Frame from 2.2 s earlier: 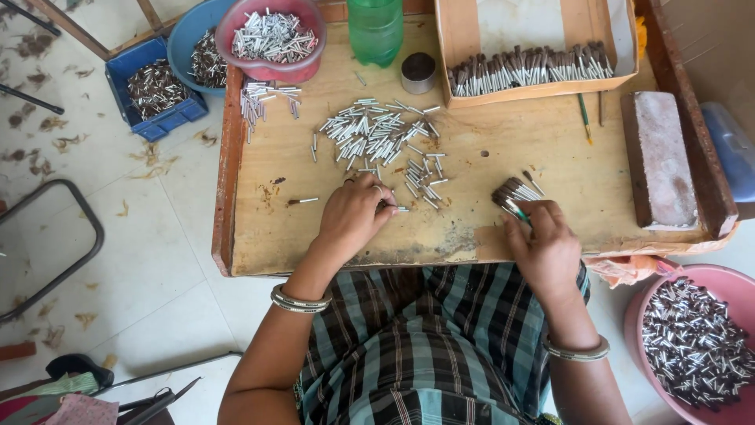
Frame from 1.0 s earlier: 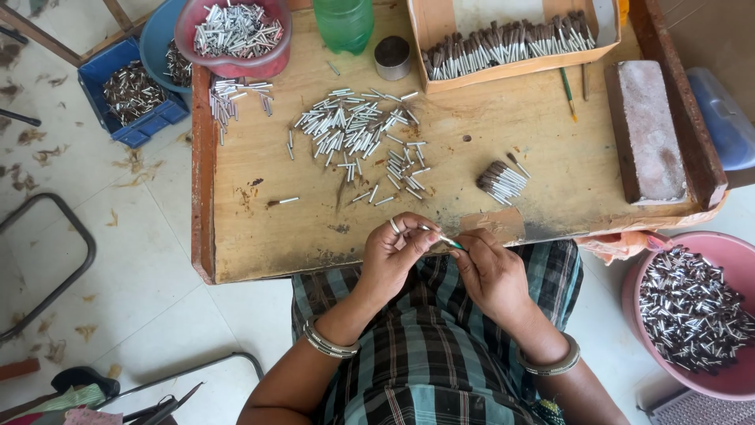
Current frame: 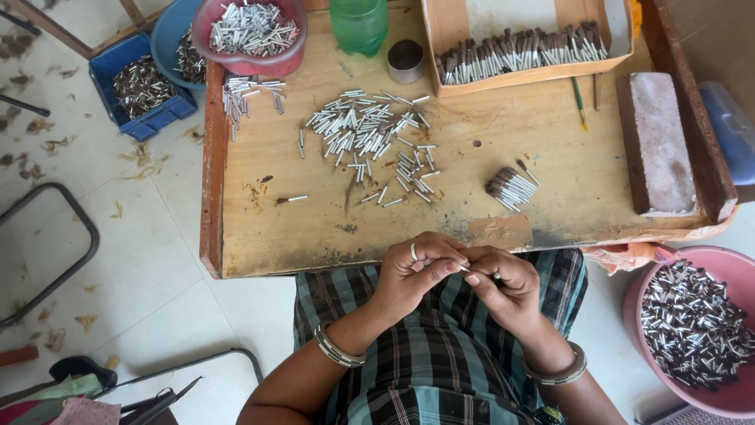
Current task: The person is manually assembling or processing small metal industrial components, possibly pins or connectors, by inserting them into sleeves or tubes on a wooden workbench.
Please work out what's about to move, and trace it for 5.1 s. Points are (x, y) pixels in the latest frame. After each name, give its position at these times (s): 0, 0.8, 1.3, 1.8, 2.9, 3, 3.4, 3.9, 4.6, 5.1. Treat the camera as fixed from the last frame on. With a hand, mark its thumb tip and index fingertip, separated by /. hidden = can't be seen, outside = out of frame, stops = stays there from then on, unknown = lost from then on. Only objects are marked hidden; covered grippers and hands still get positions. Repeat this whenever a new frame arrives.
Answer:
green-handled tool with metal tip: (497, 275) (520, 214) (458, 245) (453, 249) (493, 274) (488, 258) (492, 222) (461, 249) (479, 257) (498, 266)
metal ferrule with brown bristles: (369, 197) (390, 202) (428, 229) (434, 238) (465, 266) (465, 249) hidden hidden hidden hidden
metal ferrule with brown bristles: (392, 202) (392, 202) (392, 202) (392, 202) (392, 202) (392, 202) (425, 217) (433, 232) (447, 247) (467, 257)
left hand: (454, 268)/(458, 265) (382, 210)/(387, 191) (427, 232)/(426, 228) (439, 247)/(439, 241) (453, 263)/(458, 260) (449, 259)/(446, 242) (422, 218)/(414, 212) (430, 238)/(428, 231) (448, 252)/(446, 247) (460, 257)/(465, 250)
right hand: (467, 276)/(474, 278) (506, 209)/(512, 199) (455, 254)/(459, 242) (457, 258)/(460, 251) (468, 276)/(472, 276) (470, 260)/(472, 256) (480, 218)/(489, 210) (456, 257)/(464, 244) (457, 270)/(464, 257) (469, 267)/(471, 263)

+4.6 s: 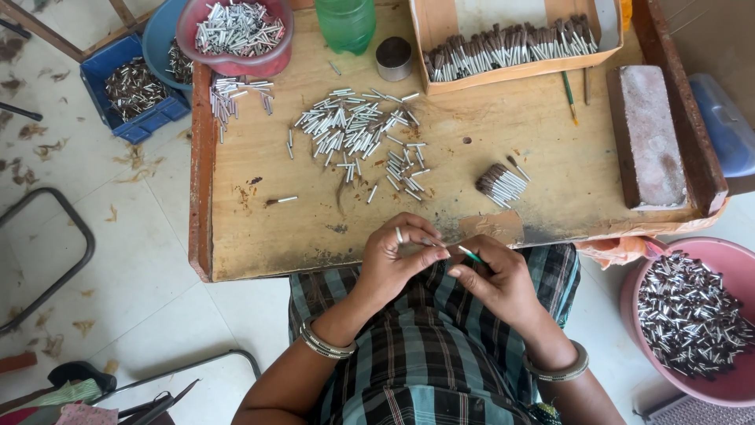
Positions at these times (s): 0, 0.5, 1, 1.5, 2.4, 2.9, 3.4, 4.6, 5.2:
green-handled tool with metal tip: (472, 255) (491, 264) (513, 191) (458, 249) (475, 254) (489, 265) (516, 207) (453, 242) (485, 270)
metal ferrule with brown bristles: (438, 246) (457, 255) hidden hidden hidden hidden hidden hidden hidden
metal ferrule with brown bristles: (372, 194) (372, 194) (365, 194) (432, 239) (443, 250) (458, 259) hidden hidden hidden
metal ferrule with brown bristles: hidden hidden hidden hidden hidden hidden (385, 189) (435, 233) (454, 249)
left hand: (441, 251)/(438, 246) (453, 256)/(457, 248) (366, 199)/(356, 196) (431, 241)/(426, 234) (450, 258)/(445, 253) (451, 258)/(453, 252) (384, 196)/(383, 183) (432, 232)/(435, 227) (448, 247)/(454, 243)
right hand: (451, 268)/(458, 255) (462, 265)/(464, 261) (507, 193)/(516, 191) (448, 254)/(449, 239) (454, 267)/(458, 257) (462, 268)/(465, 267) (499, 206)/(507, 202) (457, 254)/(462, 247) (461, 276)/(467, 272)

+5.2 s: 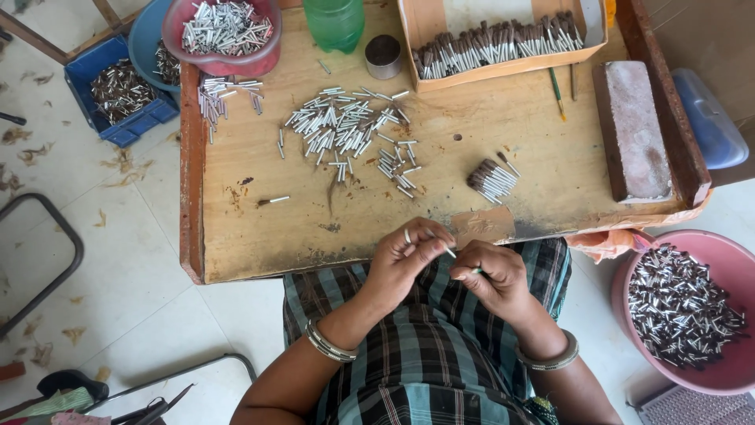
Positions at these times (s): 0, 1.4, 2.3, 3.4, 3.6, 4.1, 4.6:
green-handled tool with metal tip: (478, 269) (543, 174) (289, 208) (509, 180) (494, 196) (438, 237) (427, 253)
metal ferrule with brown bristles: (274, 199) hidden (272, 189) (475, 173) hidden hidden hidden
metal ferrule with brown bristles: hidden hidden hidden hidden (384, 183) (400, 225) (393, 241)
left hand: (441, 247)/(447, 243) (319, 189)/(313, 186) (232, 236)/(230, 227) (376, 182)/(381, 168) (379, 187)/(377, 180) (407, 230)/(404, 225) (394, 245)/(388, 238)
right hand: (454, 275)/(460, 271) (534, 177)/(542, 167) (317, 188)/(311, 180) (494, 181)/(502, 176) (478, 204)/(497, 175) (433, 236)/(437, 218) (423, 260)/(429, 245)

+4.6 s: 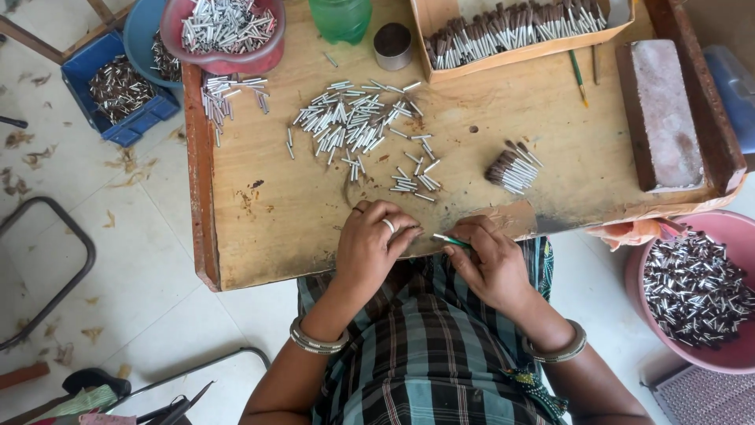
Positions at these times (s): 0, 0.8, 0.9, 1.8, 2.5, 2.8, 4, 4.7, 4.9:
green-handled tool with metal tip: (452, 241) (445, 245) (448, 246) (488, 266) (517, 192) (465, 227) (450, 243) (477, 270) (493, 256)
metal ferrule with brown bristles: (416, 230) (423, 233) (425, 234) (454, 261) hidden hidden hidden hidden hidden
metal ferrule with brown bristles: hidden hidden hidden hidden (398, 190) (425, 214) (424, 230) (440, 244) (455, 253)
left hand: (418, 233)/(412, 227) (426, 239)/(426, 233) (435, 243)/(432, 236) (445, 262)/(449, 255) (398, 194)/(392, 188) (429, 217)/(427, 210) (426, 234)/(427, 229) (442, 251)/(451, 248) (455, 262)/(462, 252)
right hand: (448, 249)/(453, 233) (448, 255)/(451, 247) (449, 255)/(452, 248) (460, 268)/(465, 268) (511, 202)/(519, 190) (457, 229)/(462, 214) (451, 254)/(456, 243) (458, 278)/(461, 274) (467, 265)/(468, 263)

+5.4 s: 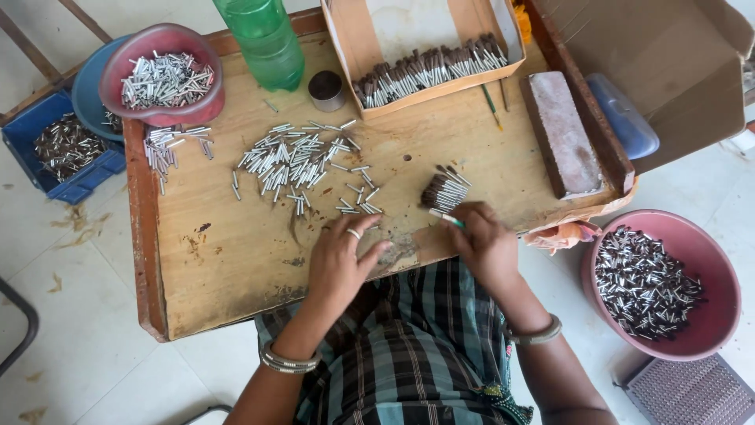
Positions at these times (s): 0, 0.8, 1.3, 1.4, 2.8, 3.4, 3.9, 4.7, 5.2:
green-handled tool with metal tip: (451, 220) (406, 262) (405, 261) (409, 262) (439, 235) (417, 268) (405, 264) (435, 278) (438, 261)
metal ferrule with brown bristles: (375, 237) (376, 253) (382, 253) (390, 254) hidden (418, 212) stops
metal ferrule with brown bristles: hidden hidden hidden hidden hidden (387, 258) (380, 255) (409, 275) (410, 261)
left hand: (393, 245)/(385, 222) (377, 254)/(375, 248) (384, 257)/(385, 251) (394, 259)/(394, 253) (371, 240)/(363, 226) (389, 264)/(390, 257) (382, 259)/(383, 253) (404, 277)/(408, 269) (401, 273)/(404, 255)
right hand: (442, 230)/(447, 224) (407, 272)/(407, 260) (410, 270)/(413, 263) (413, 270)/(413, 265) (427, 246)/(435, 240) (401, 271)/(399, 261) (411, 274)/(412, 262) (413, 294)/(414, 278) (420, 272)/(422, 271)

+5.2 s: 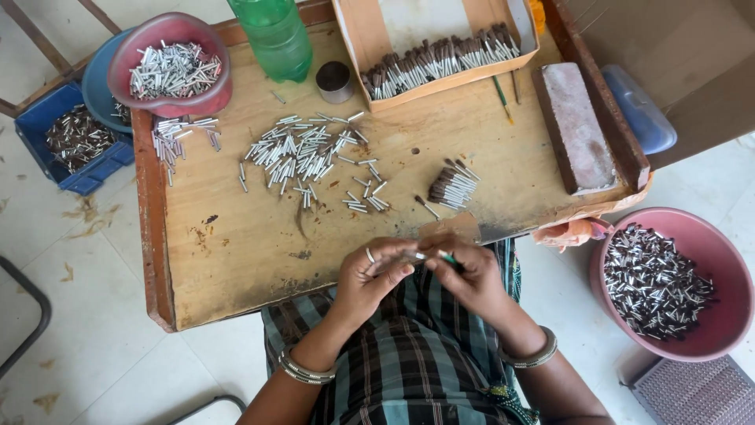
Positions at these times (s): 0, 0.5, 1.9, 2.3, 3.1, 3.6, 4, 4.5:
green-handled tool with metal tip: (447, 256) (429, 218) (412, 256) (439, 261) (450, 269) (437, 226) (417, 253) (416, 258)
metal ferrule with brown bristles: hidden (363, 210) (388, 246) (402, 259) (422, 269) hidden hidden hidden
metal ferrule with brown bristles: hidden hidden hidden hidden hidden (378, 223) (389, 248) (390, 248)
left hand: (410, 267)/(413, 248) (365, 213)/(359, 208) (394, 250)/(392, 245) (412, 267)/(412, 256) (412, 269)/(418, 264) (380, 229)/(375, 224) (386, 251)/(382, 243) (398, 254)/(396, 248)
right hand: (428, 267)/(431, 265) (439, 223)/(436, 208) (418, 267)/(420, 258) (424, 276)/(426, 263) (428, 274)/(432, 276) (437, 228)/(440, 218) (409, 270)/(413, 252) (421, 266)/(425, 257)

